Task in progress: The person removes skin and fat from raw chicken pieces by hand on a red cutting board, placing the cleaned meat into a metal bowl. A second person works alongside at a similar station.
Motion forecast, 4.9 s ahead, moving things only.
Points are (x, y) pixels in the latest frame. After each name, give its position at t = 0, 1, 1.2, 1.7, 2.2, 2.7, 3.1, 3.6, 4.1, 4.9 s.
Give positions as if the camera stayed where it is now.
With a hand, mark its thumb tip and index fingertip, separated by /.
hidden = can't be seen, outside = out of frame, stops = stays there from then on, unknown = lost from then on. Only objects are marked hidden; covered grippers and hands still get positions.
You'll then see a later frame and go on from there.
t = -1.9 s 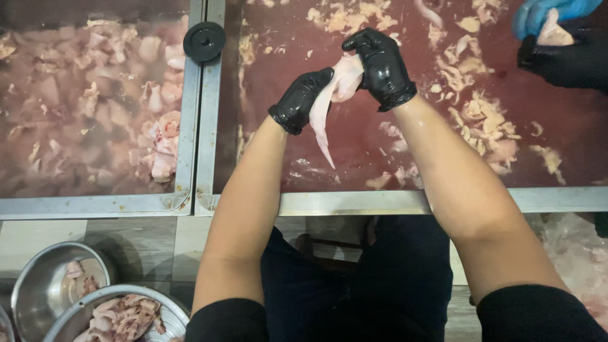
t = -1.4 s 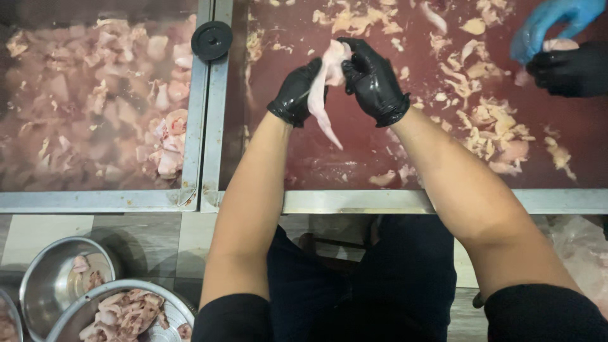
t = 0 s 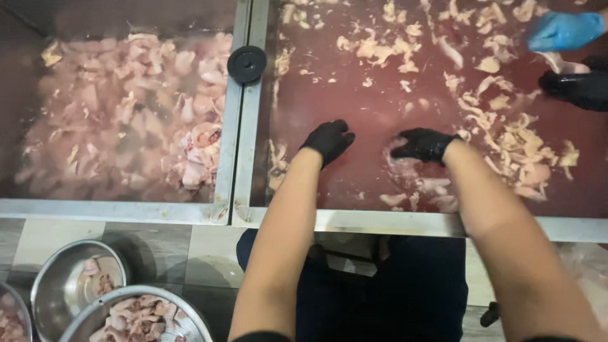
raw chicken piece: hidden (335, 110) (336, 106) (366, 106) (377, 113) (367, 109) (360, 104) (335, 88) hidden hidden
left hand: (353, 138)/(344, 135) (325, 98)/(334, 102) (332, 93)/(340, 101) (368, 103)/(376, 109) (377, 118)/(382, 108) (381, 123)/(376, 99) (349, 93)/(365, 100) (318, 78)/(332, 78) (249, 76)/(245, 63) (329, 180)/(320, 174)
right hand: (392, 156)/(396, 145) (384, 107)/(383, 109) (373, 114)/(374, 103) (376, 105)/(375, 107) (405, 89)/(409, 105) (375, 105)/(382, 98) (408, 106)/(408, 113) (373, 117)/(377, 107) (388, 137)/(400, 131) (370, 143)/(396, 152)

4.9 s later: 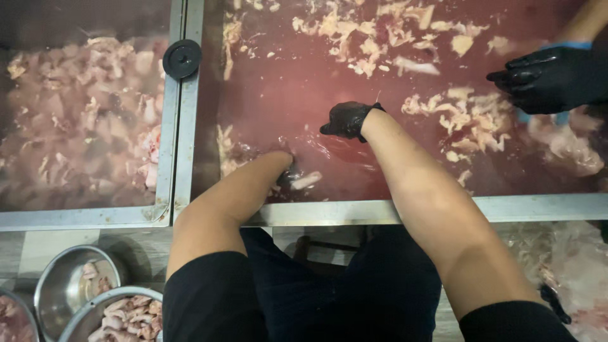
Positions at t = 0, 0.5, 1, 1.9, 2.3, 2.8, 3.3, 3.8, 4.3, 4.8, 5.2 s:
raw chicken piece: hidden hidden hidden hidden (277, 188) (308, 126) (306, 108) (332, 74) (310, 77) (309, 93) (313, 95)
left hand: (297, 170)/(290, 165) (313, 162)/(308, 159) (285, 165)/(277, 159) (279, 160)/(271, 156) (274, 156)/(266, 152) (322, 126)/(326, 127) (333, 125)/(335, 110) (328, 71)/(332, 64) (293, 60)/(304, 46) (306, 58)/(307, 62) (314, 65)/(311, 70)
right hand: (322, 130)/(350, 137) (327, 124)/(352, 130) (337, 122)/(361, 126) (330, 134)/(345, 137) (333, 127)/(351, 134) (343, 116)/(364, 123) (317, 101)/(317, 79) (345, 53)/(341, 60) (351, 68)/(348, 66) (319, 94)/(314, 87) (323, 97)/(318, 104)

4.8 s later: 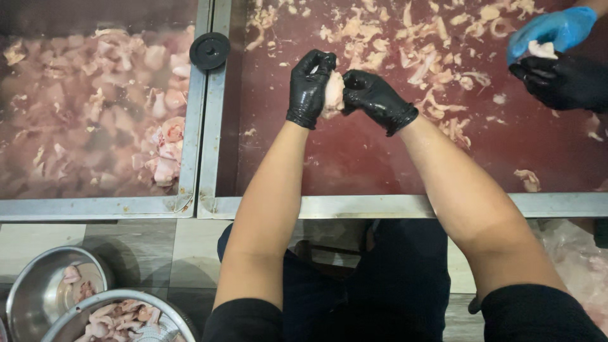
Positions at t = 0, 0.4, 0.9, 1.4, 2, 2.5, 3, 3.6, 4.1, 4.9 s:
raw chicken piece: (333, 93) (336, 95) (352, 87) (347, 90) (338, 84) (335, 85) (298, 82) (334, 93) (341, 87) (336, 87)
left hand: (332, 59)/(332, 63) (340, 66)/(335, 71) (363, 85)/(358, 76) (350, 67)/(352, 65) (332, 51)/(340, 55) (346, 62)/(342, 75) (294, 48)/(297, 63) (334, 60)/(332, 74) (336, 56)/(342, 65) (331, 57)/(330, 63)
right hand: (344, 94)/(338, 88) (347, 97)/(339, 105) (364, 76)/(361, 78) (394, 84)/(405, 79) (349, 88)/(349, 71) (349, 99)/(354, 102) (365, 107)/(367, 107) (337, 98)/(334, 103) (352, 85)/(355, 89) (336, 105)/(339, 112)

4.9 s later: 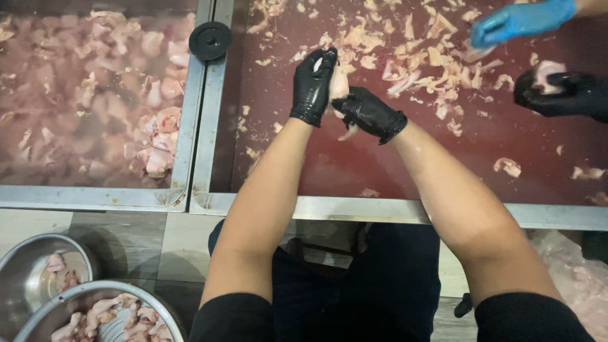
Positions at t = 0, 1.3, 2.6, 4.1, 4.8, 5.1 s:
raw chicken piece: (337, 85) (342, 83) (329, 85) (350, 85) (342, 76) (343, 85)
left hand: (333, 54)/(332, 60) (357, 68)/(349, 64) (322, 57)/(343, 53) (361, 72)/(358, 70) (347, 57)/(339, 65) (354, 66)/(343, 73)
right hand: (336, 104)/(338, 111) (338, 104)/(338, 112) (374, 76)/(379, 79) (359, 75)/(362, 88) (350, 91)/(344, 79) (362, 79)/(362, 90)

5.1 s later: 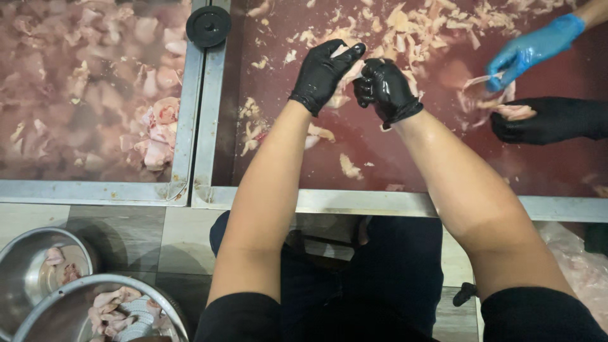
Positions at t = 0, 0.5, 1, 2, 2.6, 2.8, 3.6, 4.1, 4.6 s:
raw chicken piece: (348, 72) (326, 73) (344, 72) (164, 56) hidden hidden hidden hidden hidden
raw chicken piece: hidden hidden hidden hidden hidden hidden (318, 152) (334, 71) (367, 57)
left hand: (360, 52)/(348, 60) (323, 52)/(332, 43) (346, 68)/(342, 56) (164, 48)/(148, 47) (312, 127)/(301, 121) (309, 153)/(300, 145) (329, 138)/(327, 129) (321, 42)/(325, 42) (335, 57)/(316, 56)
right hand: (367, 66)/(367, 78) (377, 75)/(376, 86) (365, 59)/(365, 43) (354, 118)/(360, 120) (352, 114)/(373, 123) (346, 117)/(370, 124) (350, 101)/(361, 102) (345, 82)/(344, 69) (379, 46)/(378, 43)

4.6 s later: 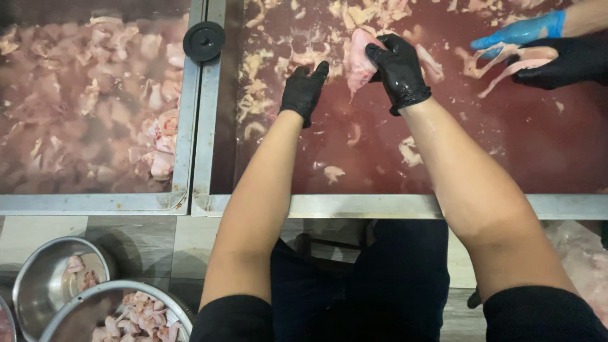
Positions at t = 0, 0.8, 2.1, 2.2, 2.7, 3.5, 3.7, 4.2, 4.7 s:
raw chicken piece: (360, 60) (329, 67) (349, 90) (351, 92) (365, 89) (334, 83) (342, 87) (345, 89) (323, 74)
left hand: (329, 61)/(311, 62) (317, 63)/(331, 50) (353, 78)/(356, 71) (358, 83)/(360, 76) (362, 83)/(366, 72) (340, 84)/(340, 67) (341, 81)/(349, 71) (343, 82)/(352, 72) (324, 56)/(325, 47)
right hand: (371, 49)/(370, 45) (344, 80)/(349, 53) (357, 62)/(356, 70) (360, 58)/(358, 69) (416, 27)/(408, 18) (380, 56)/(367, 59) (346, 79)/(348, 64) (397, 29)/(393, 21) (376, 50)/(364, 62)

